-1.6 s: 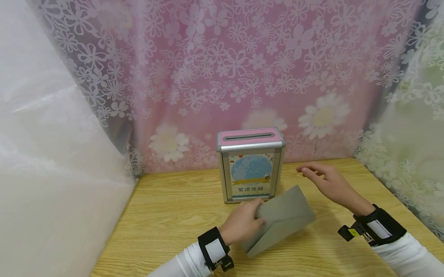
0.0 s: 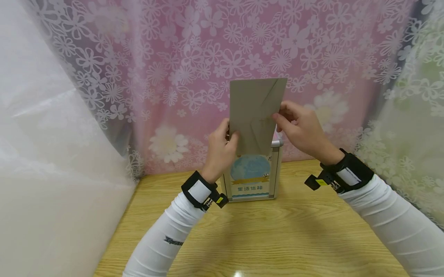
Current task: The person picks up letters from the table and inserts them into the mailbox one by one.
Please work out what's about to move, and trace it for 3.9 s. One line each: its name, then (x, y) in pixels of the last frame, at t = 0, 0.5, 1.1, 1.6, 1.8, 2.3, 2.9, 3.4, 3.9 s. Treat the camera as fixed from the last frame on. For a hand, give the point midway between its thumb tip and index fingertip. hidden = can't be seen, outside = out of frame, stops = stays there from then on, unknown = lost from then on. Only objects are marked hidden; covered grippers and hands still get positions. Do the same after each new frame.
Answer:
gray-brown paper envelope: (255, 116) (251, 102) (248, 104) (246, 118) (245, 122) (244, 126) (245, 129) (245, 134) hidden
left hand: (242, 128) (240, 114) (236, 113) (229, 109) (226, 104) (230, 113) (232, 124) (233, 135) (234, 135)
right hand: (276, 117) (272, 100) (267, 100) (264, 115) (262, 120) (261, 116) (262, 121) (262, 132) (263, 132)

